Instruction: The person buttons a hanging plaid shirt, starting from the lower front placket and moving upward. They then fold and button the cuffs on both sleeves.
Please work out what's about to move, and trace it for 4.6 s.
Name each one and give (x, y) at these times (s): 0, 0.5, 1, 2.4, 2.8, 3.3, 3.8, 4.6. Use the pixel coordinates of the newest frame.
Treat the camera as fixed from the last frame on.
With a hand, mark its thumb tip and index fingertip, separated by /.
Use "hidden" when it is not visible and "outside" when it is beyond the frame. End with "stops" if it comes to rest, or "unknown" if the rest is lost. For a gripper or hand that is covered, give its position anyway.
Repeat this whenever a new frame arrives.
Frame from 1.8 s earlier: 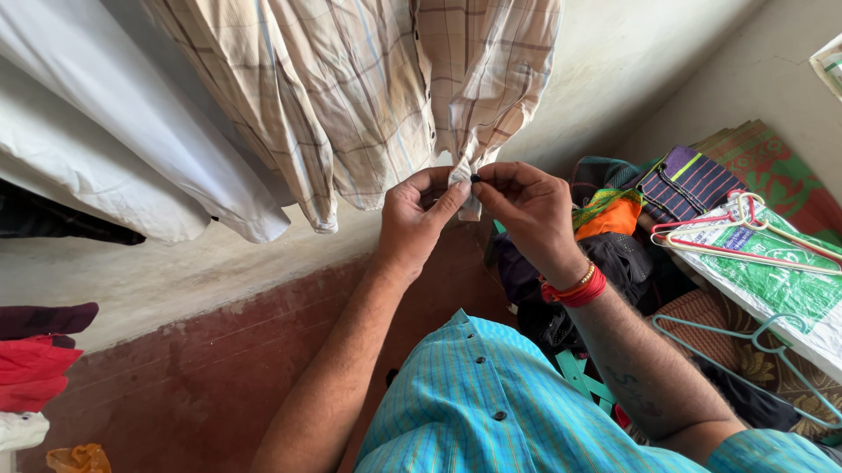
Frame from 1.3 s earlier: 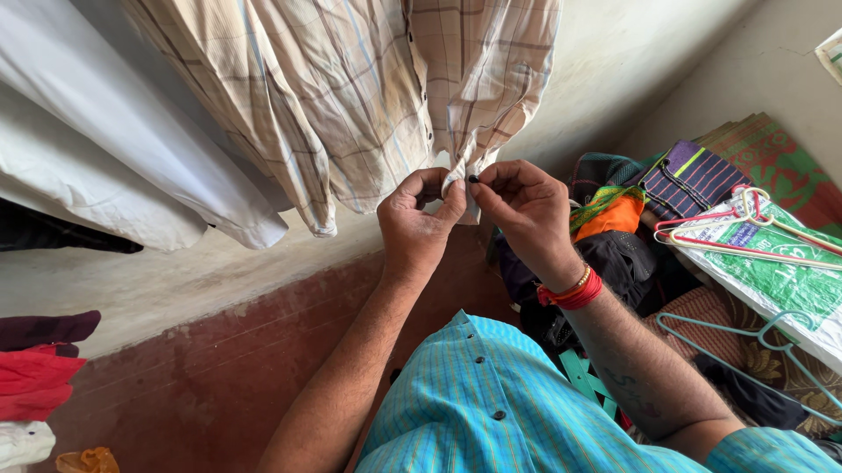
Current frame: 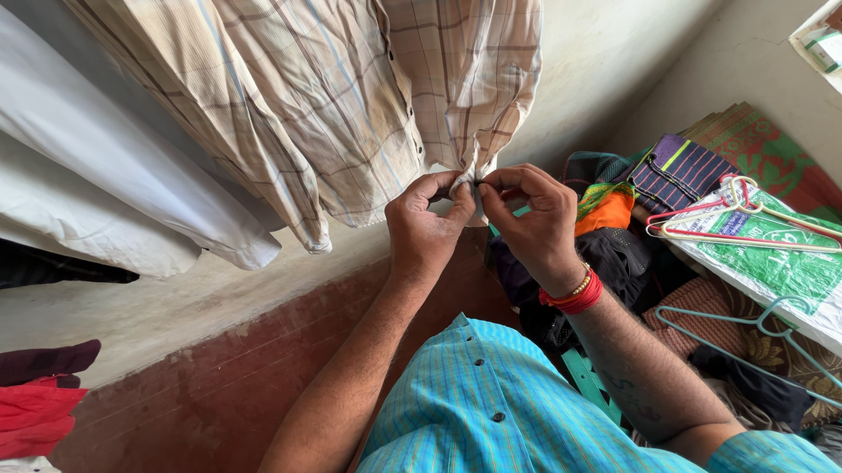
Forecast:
left hand: (468, 187)/(463, 178) (471, 188)/(464, 176) (470, 192)/(469, 180) (472, 199)/(472, 187) (479, 203)/(477, 188) (480, 207)/(478, 192) (485, 212)/(479, 192) (482, 215)/(472, 199)
right hand: (483, 189)/(486, 180) (483, 192)/(487, 181) (481, 195)/(486, 185) (486, 192)/(488, 179) (494, 194)/(492, 182) (495, 200)/(490, 184) (499, 199)/(498, 190) (502, 194)/(495, 194)

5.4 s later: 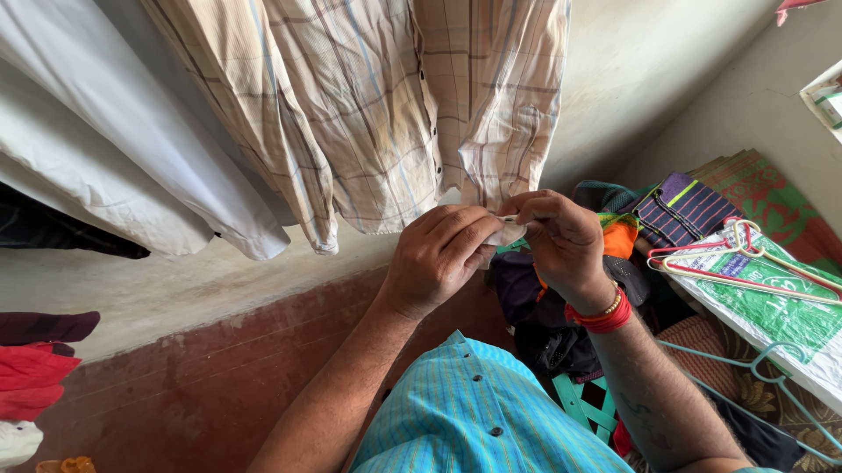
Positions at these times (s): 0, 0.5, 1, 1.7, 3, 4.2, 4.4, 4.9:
right hand: (524, 221)/(520, 221) (520, 221)/(506, 224) (516, 230)/(504, 229) (519, 222)/(516, 230) (519, 217)/(521, 215) (511, 225)/(520, 219) (517, 222)/(527, 215) (512, 218)/(515, 210)

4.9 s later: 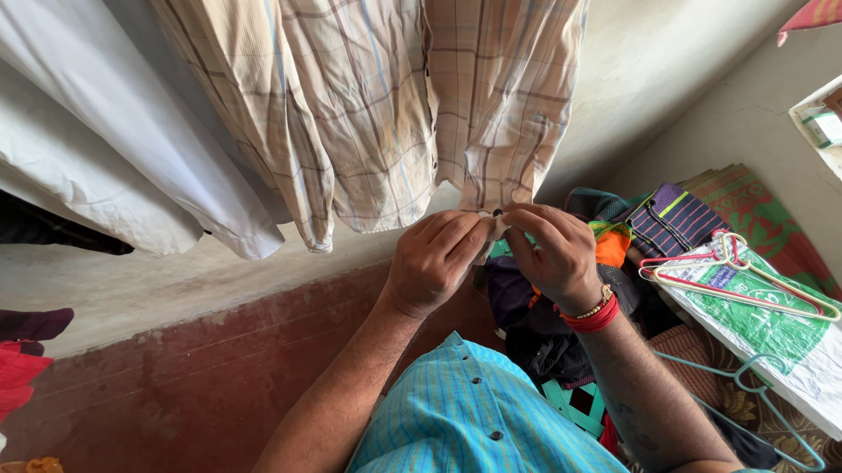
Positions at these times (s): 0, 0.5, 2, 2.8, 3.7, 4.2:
left hand: (493, 233)/(490, 220) (491, 240)/(495, 214) (475, 236)/(468, 227) (471, 234)/(468, 220) (462, 253)/(456, 230) (466, 244)/(471, 236)
right hand: (508, 222)/(512, 214) (501, 229)/(515, 219) (502, 223)/(489, 226) (490, 231)/(481, 220) (492, 225)/(479, 206) (481, 227)/(481, 213)

